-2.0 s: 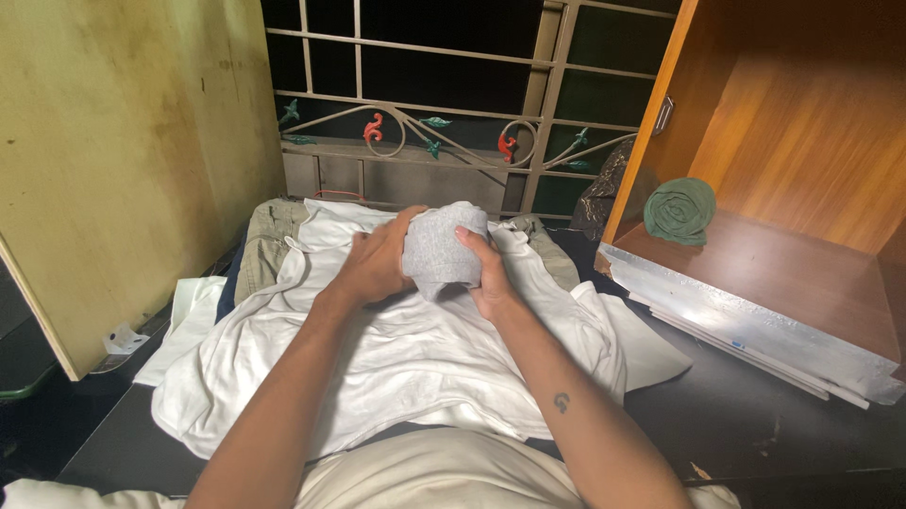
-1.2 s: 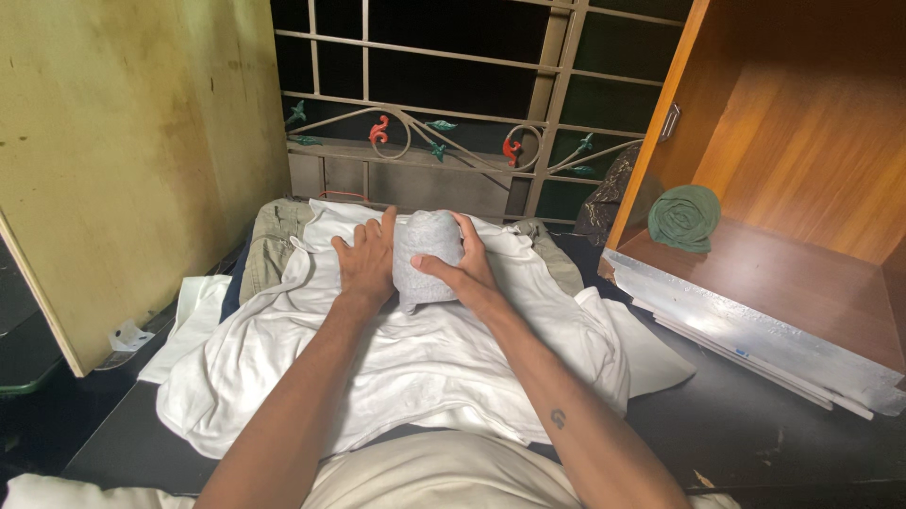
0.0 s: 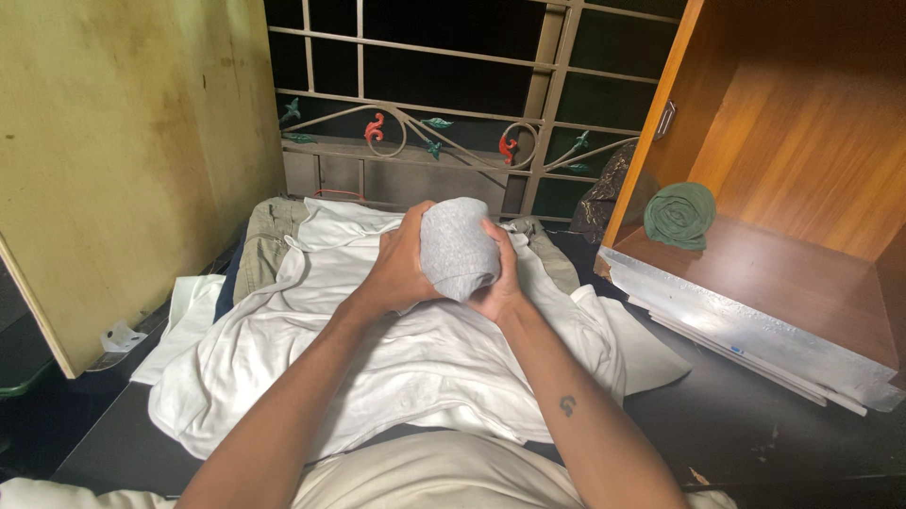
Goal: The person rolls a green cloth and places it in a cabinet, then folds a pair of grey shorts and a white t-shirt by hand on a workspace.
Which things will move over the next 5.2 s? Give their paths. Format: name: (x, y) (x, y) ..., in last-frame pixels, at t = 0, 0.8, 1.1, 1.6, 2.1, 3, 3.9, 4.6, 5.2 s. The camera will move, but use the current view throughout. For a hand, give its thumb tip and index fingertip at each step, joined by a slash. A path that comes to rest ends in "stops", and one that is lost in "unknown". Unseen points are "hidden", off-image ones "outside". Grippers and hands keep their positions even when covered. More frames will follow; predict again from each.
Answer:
grey rolled garment: (459, 249) (437, 258) (437, 260) (434, 249) (426, 254) (453, 246) (437, 240) (423, 250) (426, 248)
left hand: (467, 291)/(438, 205) (434, 298)/(417, 215) (431, 307)/(424, 218) (381, 269)/(402, 209) (414, 279)/(399, 210) (454, 288)/(443, 195) (401, 208)/(407, 174) (385, 209)/(407, 191) (394, 207)/(396, 200)
right hand: (493, 224)/(450, 226) (431, 256)/(456, 230) (432, 256)/(448, 233) (438, 243)/(453, 225) (420, 261)/(438, 215) (482, 230)/(445, 228) (477, 223)/(426, 225) (460, 224)/(416, 233) (460, 229)/(433, 231)

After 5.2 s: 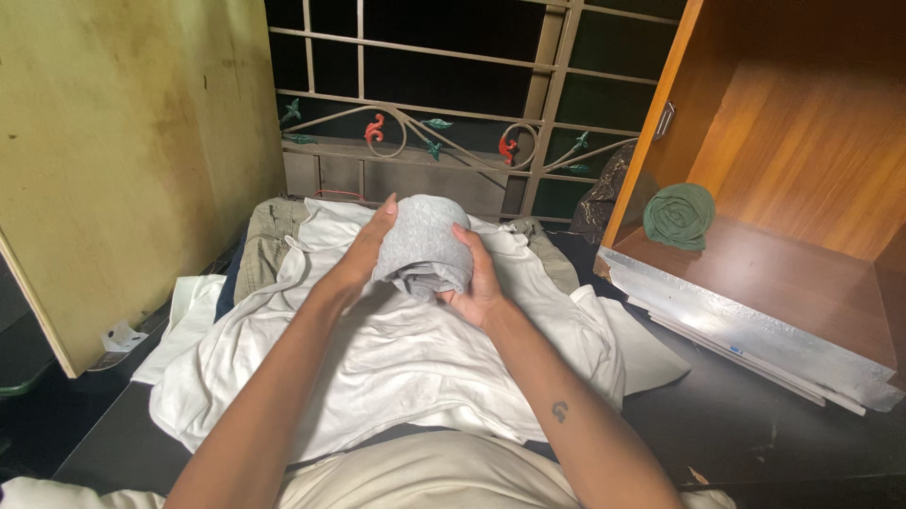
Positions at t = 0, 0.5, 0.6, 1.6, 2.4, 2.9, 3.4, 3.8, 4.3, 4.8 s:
grey rolled garment: (425, 246) (429, 252) (436, 253) (456, 239) (634, 222) (654, 225) (650, 228) (650, 226) (647, 225) (666, 217)
left hand: (392, 205)/(394, 198) (402, 223)/(398, 212) (416, 229)/(406, 214) (458, 291)/(427, 200) (620, 274)/(597, 194) (661, 287)/(682, 216) (654, 284)/(680, 224) (647, 281)/(673, 229) (646, 289)/(663, 236) (635, 298)/(659, 246)
right hand: (459, 227)/(432, 229) (438, 236)/(451, 233) (442, 233)/(463, 237) (458, 209)/(471, 225) (641, 189)/(632, 208) (684, 199)/(667, 216) (690, 209)/(674, 238) (669, 213)/(668, 230) (665, 210)/(676, 220) (661, 214)/(679, 207)

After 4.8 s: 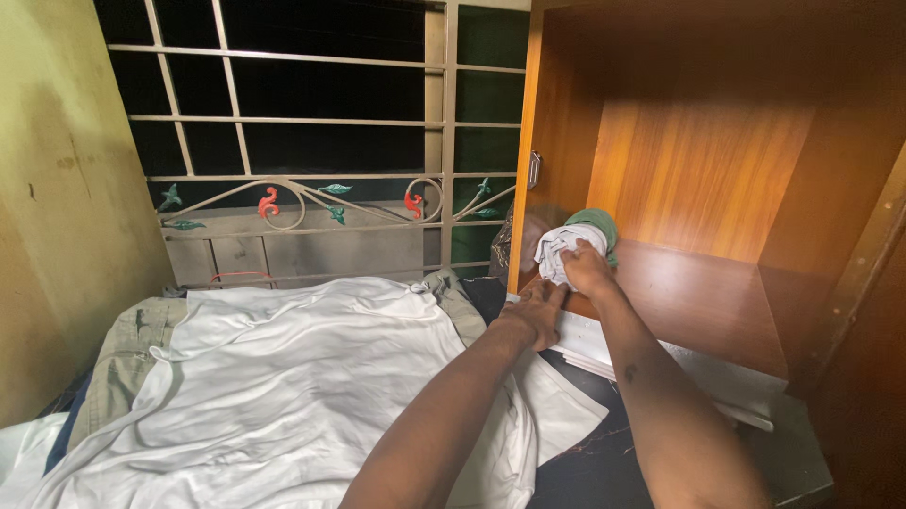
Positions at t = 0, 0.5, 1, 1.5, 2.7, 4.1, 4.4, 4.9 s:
white t-shirt: (294, 390) (294, 390) (294, 390) (294, 390) (267, 444) (292, 369) (276, 373) (299, 355)
left hand: (551, 339)/(564, 282) (551, 341)/(561, 284) (545, 328)/(549, 283) (484, 287)/(492, 275) (324, 392)/(315, 391) (212, 306)/(221, 314) (231, 393)/(206, 391) (175, 335)/(190, 320)
right hand: (563, 249)/(579, 239) (557, 252)/(588, 245) (559, 262)/(580, 241) (483, 198)/(484, 200) (288, 316)/(288, 311) (382, 278)/(379, 286) (361, 305)/(394, 311) (435, 297)/(419, 299)

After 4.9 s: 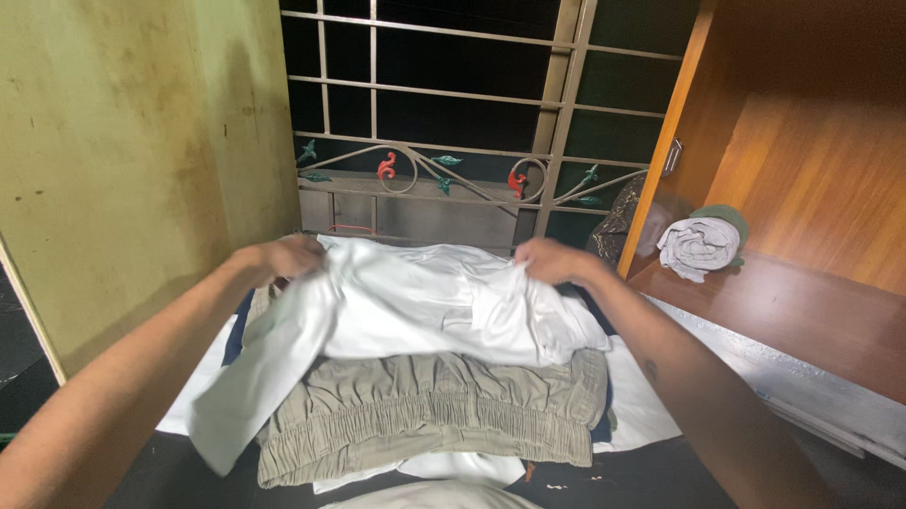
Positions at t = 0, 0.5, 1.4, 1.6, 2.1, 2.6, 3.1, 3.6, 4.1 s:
white t-shirt: (418, 303) (426, 270) (411, 210) (419, 208) (417, 208) (416, 225) (415, 242) (411, 224) (412, 291)
left hand: (316, 271)/(325, 261) (312, 228)/(294, 216) (255, 65)/(246, 77) (244, 39)/(244, 47) (277, 119)/(265, 115) (238, 142)/(214, 114) (221, 149)/(222, 163) (284, 157)/(290, 124) (310, 262)/(310, 274)
right hand: (535, 274)/(518, 273) (563, 227)/(566, 233) (588, 171)/(594, 157) (595, 145)/(586, 146) (619, 95)/(602, 120) (595, 156)/(612, 148) (590, 166)/(615, 170) (550, 167)/(548, 170) (517, 264)/(516, 276)

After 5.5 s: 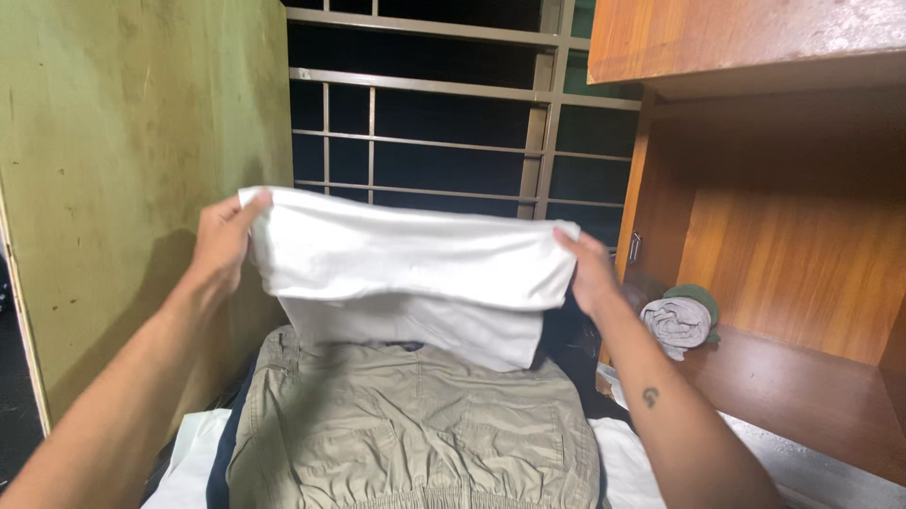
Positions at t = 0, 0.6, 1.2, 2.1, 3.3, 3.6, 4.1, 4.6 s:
white t-shirt: (411, 276) (409, 241) (401, 372) (422, 364) (410, 263) (443, 221) (421, 237) (430, 270)
left hand: (268, 197)/(279, 200) (239, 141)/(254, 139) (266, 303)/(284, 301) (424, 248)/(415, 253) (368, 147)/(375, 149) (345, 125)/(355, 115) (345, 107)/(352, 94) (355, 154)/(366, 177)
right hand: (558, 231)/(548, 228) (602, 178)/(574, 174) (535, 310)/(520, 306) (436, 265)/(437, 249) (488, 184)/(485, 183) (470, 157)/(477, 128) (485, 149)/(493, 143) (507, 154)/(493, 165)

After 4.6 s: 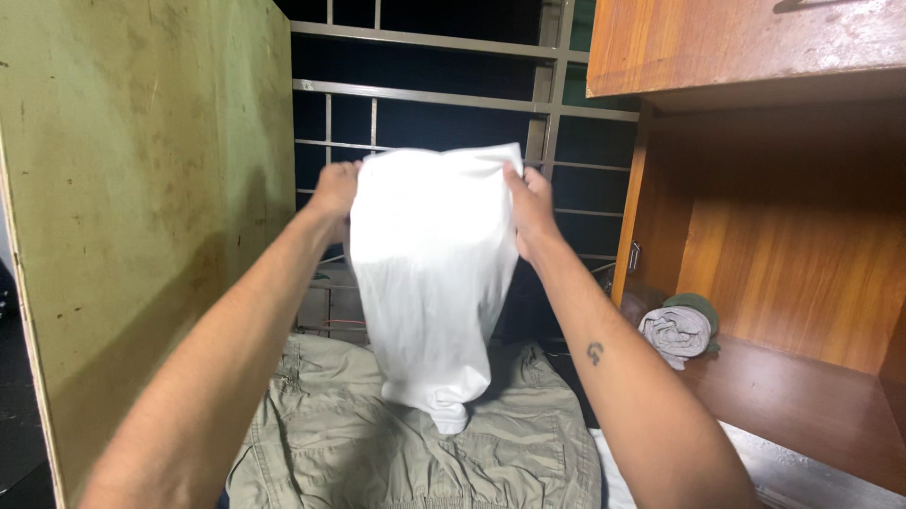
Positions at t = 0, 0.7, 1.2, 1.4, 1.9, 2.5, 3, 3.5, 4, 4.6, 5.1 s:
white t-shirt: (432, 276) (431, 384) (434, 358) (437, 343) (447, 307) (439, 256) (454, 240) (417, 282) (404, 385) (437, 382) (429, 386)
left hand: (360, 163)/(370, 186) (405, 338)/(404, 342) (436, 283)/(407, 242) (448, 254)/(426, 203) (444, 244)/(443, 175) (393, 265)/(384, 246) (474, 330)/(423, 280) (300, 321)/(300, 306) (292, 433)/(314, 397) (466, 343)/(463, 343) (447, 350)/(433, 328)
right hand: (507, 163)/(493, 174) (473, 308)/(468, 317) (454, 258)/(453, 267) (450, 223)/(462, 234) (487, 179)/(517, 165) (529, 146)/(553, 148) (530, 138)/(558, 143) (552, 239)/(555, 242) (509, 355)/(508, 351) (488, 354)/(482, 337) (453, 344)/(448, 353)

